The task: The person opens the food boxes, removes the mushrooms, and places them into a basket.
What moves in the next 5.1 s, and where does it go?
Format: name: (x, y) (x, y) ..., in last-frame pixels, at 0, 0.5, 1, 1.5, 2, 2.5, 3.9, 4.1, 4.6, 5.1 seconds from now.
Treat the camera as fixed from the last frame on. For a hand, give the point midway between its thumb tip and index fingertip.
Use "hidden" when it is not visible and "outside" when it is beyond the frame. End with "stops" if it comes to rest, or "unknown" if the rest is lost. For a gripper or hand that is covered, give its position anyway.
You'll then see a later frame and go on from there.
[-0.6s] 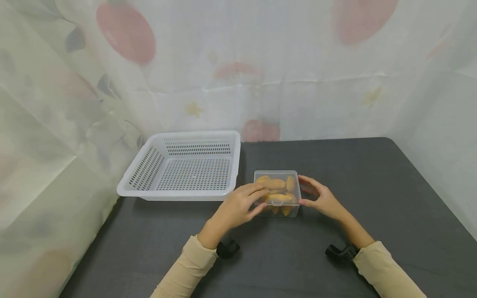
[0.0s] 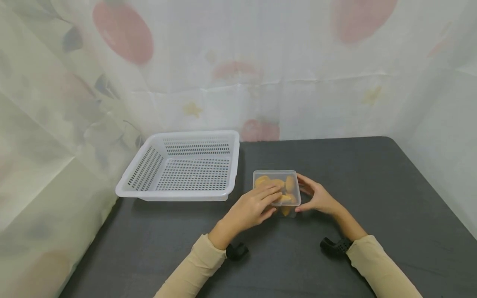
left hand: (274, 203) (276, 201) (276, 202) (276, 203) (276, 205) (276, 203) (273, 196) (268, 198) (254, 204) (251, 208)

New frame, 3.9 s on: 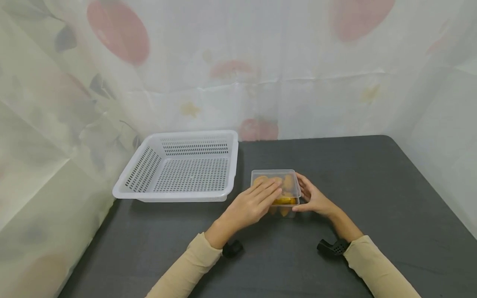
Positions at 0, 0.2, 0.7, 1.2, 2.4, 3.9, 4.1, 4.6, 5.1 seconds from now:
clear hinged food box lid: (275, 184) (275, 183) (275, 180) (275, 179) (275, 172) (274, 156) stops
left hand: (272, 196) (267, 198) (253, 204) (251, 208) (253, 190) (255, 156) (256, 153) (257, 149) (258, 149)

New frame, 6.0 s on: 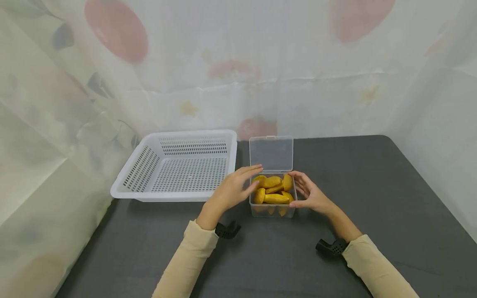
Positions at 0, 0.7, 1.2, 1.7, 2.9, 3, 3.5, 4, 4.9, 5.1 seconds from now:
yellow mushroom: (272, 198) (272, 198) (273, 198) (274, 198) (263, 183) (258, 180) (243, 171) (231, 166) (218, 183) (218, 183)
left hand: (256, 177) (259, 194) (261, 198) (262, 198) (248, 185) (245, 183) (230, 175) (218, 169) (208, 167) (212, 167)

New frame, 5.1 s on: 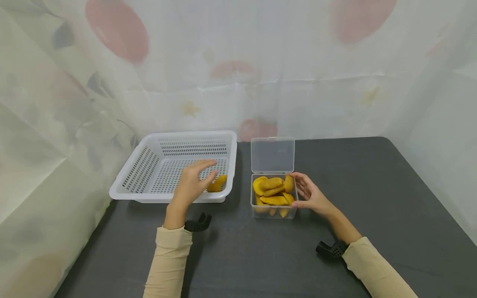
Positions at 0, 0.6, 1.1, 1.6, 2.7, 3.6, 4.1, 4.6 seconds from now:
yellow mushroom: (268, 184) (268, 184) (268, 184) (269, 183) (270, 182) (256, 176) (244, 170) (227, 165)
left hand: (212, 169) (250, 179) (264, 182) (268, 184) (269, 184) (256, 177) (244, 172) (226, 165)

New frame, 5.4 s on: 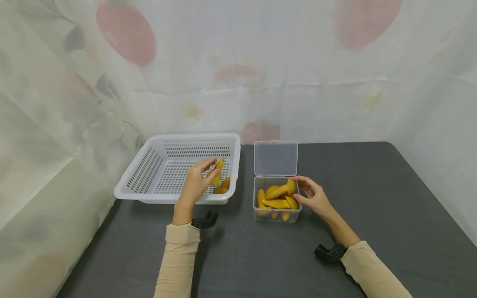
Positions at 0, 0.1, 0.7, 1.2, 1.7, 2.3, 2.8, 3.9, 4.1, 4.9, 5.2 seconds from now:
yellow mushroom: (216, 171) (215, 176) (201, 168) stops
yellow mushroom: (282, 190) (282, 190) (282, 190) (282, 190) (282, 190) (282, 190) (283, 190) (283, 190) (283, 191) (281, 185) (274, 182)
left hand: (213, 165) (213, 165) (221, 166) (233, 169) (252, 179) (270, 190) (276, 193) (275, 195) (275, 194) (271, 190) (265, 186)

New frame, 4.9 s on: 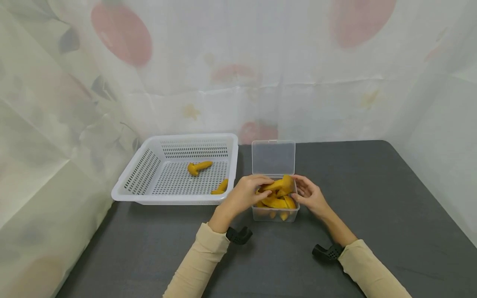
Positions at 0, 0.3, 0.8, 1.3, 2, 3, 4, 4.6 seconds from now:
yellow mushroom: (279, 185) (272, 181) (256, 174) (240, 169) (225, 166) (216, 174) stops
left hand: (268, 189) (262, 186) (247, 180) (230, 176) (214, 171) (215, 171) (247, 181) (264, 189)

